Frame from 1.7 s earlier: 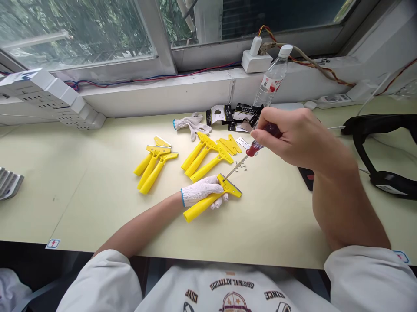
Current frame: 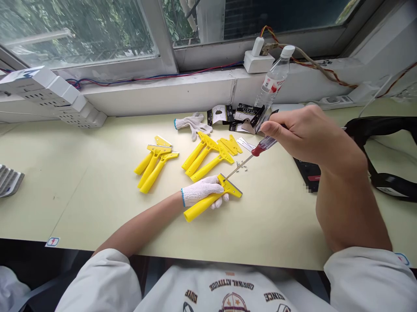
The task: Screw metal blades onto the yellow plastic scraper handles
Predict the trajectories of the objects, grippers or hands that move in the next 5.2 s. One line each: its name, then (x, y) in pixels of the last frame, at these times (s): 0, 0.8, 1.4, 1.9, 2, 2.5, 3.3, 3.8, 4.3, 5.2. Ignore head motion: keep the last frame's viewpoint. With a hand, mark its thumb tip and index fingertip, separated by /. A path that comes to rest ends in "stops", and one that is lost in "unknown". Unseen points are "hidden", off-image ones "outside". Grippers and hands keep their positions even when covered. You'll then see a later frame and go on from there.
red-handled screwdriver: (257, 151) (256, 152) (257, 151) (255, 149) (256, 149) (256, 150) (276, 163) (275, 170) (271, 161) (271, 161)
yellow scraper with blade: (210, 200) (209, 201) (210, 200) (210, 201) (210, 201) (209, 201) (210, 201) (210, 202) (211, 209) (211, 206)
left hand: (227, 191)/(229, 190) (227, 191)/(229, 190) (227, 191)/(229, 190) (227, 191)/(229, 190) (227, 191)/(229, 189) (227, 191)/(229, 189) (224, 195)/(231, 189) (226, 197)/(232, 190) (225, 208)/(229, 209) (226, 196)/(228, 198)
right hand: (258, 127)/(283, 140) (260, 137)/(277, 143) (260, 129)/(280, 140) (259, 142)/(260, 132) (259, 134)/(268, 135) (263, 135)/(263, 136) (265, 137)/(268, 139) (254, 150)/(261, 149) unknown

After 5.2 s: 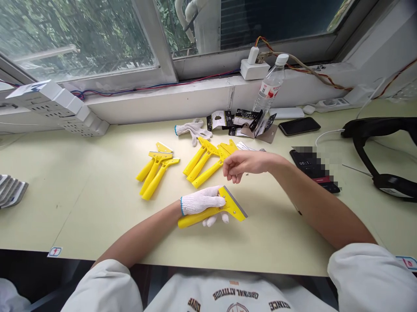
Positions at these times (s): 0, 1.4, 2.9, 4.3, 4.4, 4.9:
red-handled screwdriver: (270, 166) (270, 166) (270, 166) (276, 174) (276, 174) (257, 147)
yellow scraper with blade: (212, 211) (210, 211) (207, 204) stops
left hand: (227, 201)/(230, 203) (231, 201)/(228, 203) (226, 189)/(229, 189) (225, 201)/(227, 206) (225, 198)/(226, 200) (223, 189)/(223, 191)
right hand: (229, 179)/(226, 177) (232, 189)/(229, 190) (232, 174)/(232, 179) (255, 159)/(267, 158) (258, 157)/(270, 159) (277, 115)/(274, 116)

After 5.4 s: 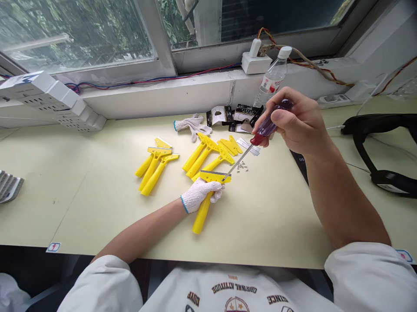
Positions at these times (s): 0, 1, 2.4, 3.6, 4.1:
red-handled screwdriver: (255, 142) (255, 165) (260, 165) (257, 162) (258, 161)
right hand: (267, 113)/(269, 112) (265, 156)/(271, 161) (267, 166)/(293, 162) (258, 152)/(278, 151) (260, 153)/(269, 145)

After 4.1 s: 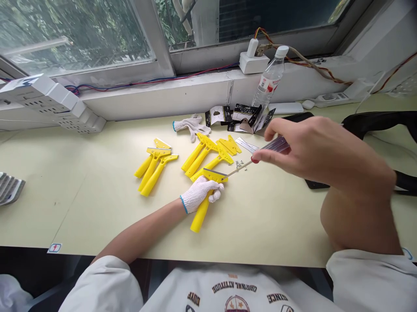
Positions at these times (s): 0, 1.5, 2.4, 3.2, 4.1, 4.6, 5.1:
red-handled screwdriver: (254, 160) (252, 166) (243, 165) (251, 163) (255, 155) (270, 162) (270, 166)
right hand: (257, 152)/(266, 144) (257, 165)/(256, 165) (255, 151)/(230, 147) (267, 161)/(258, 162) (255, 150)/(257, 142) (261, 134)/(272, 138) unknown

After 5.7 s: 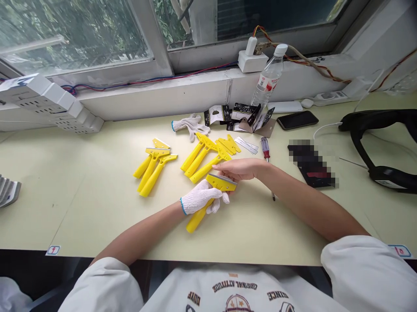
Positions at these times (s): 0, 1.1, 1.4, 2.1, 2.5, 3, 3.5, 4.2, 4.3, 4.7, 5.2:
left hand: (224, 194)/(228, 196) (222, 192)/(230, 185) (222, 193)/(227, 196) (219, 188)/(224, 191) (218, 184)/(219, 189) (218, 184)/(218, 191) (218, 183)/(217, 190) (216, 184)/(218, 189) (218, 186)/(219, 192) stops
right hand: (210, 168)/(218, 186) (237, 158)/(232, 155) (238, 158)/(233, 154) (231, 162)/(230, 163) (224, 174)/(226, 178) (222, 175)/(224, 179) (224, 173)/(221, 179) (240, 160)/(238, 159) (245, 158)/(243, 155) (243, 163)/(241, 160) (238, 170)/(235, 171)

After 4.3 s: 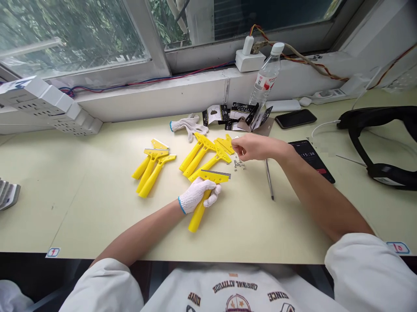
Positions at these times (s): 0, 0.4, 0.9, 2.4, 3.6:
yellow scraper with blade: (204, 201) (204, 201) (204, 201) (204, 202) (204, 165)
yellow scraper handle: (192, 153) (192, 153) (192, 153) (192, 153) (196, 146)
yellow scraper handle: (197, 159) (197, 159) (197, 159) (197, 159) (205, 146)
left hand: (216, 185)/(218, 191) (218, 187)/(219, 192) (218, 186)/(218, 192) (218, 187)/(220, 189) (198, 164)/(208, 149)
right hand: (244, 157)/(242, 154) (242, 162)/(240, 159) (236, 170)/(234, 170) (230, 176)/(237, 178) (224, 161)/(229, 164)

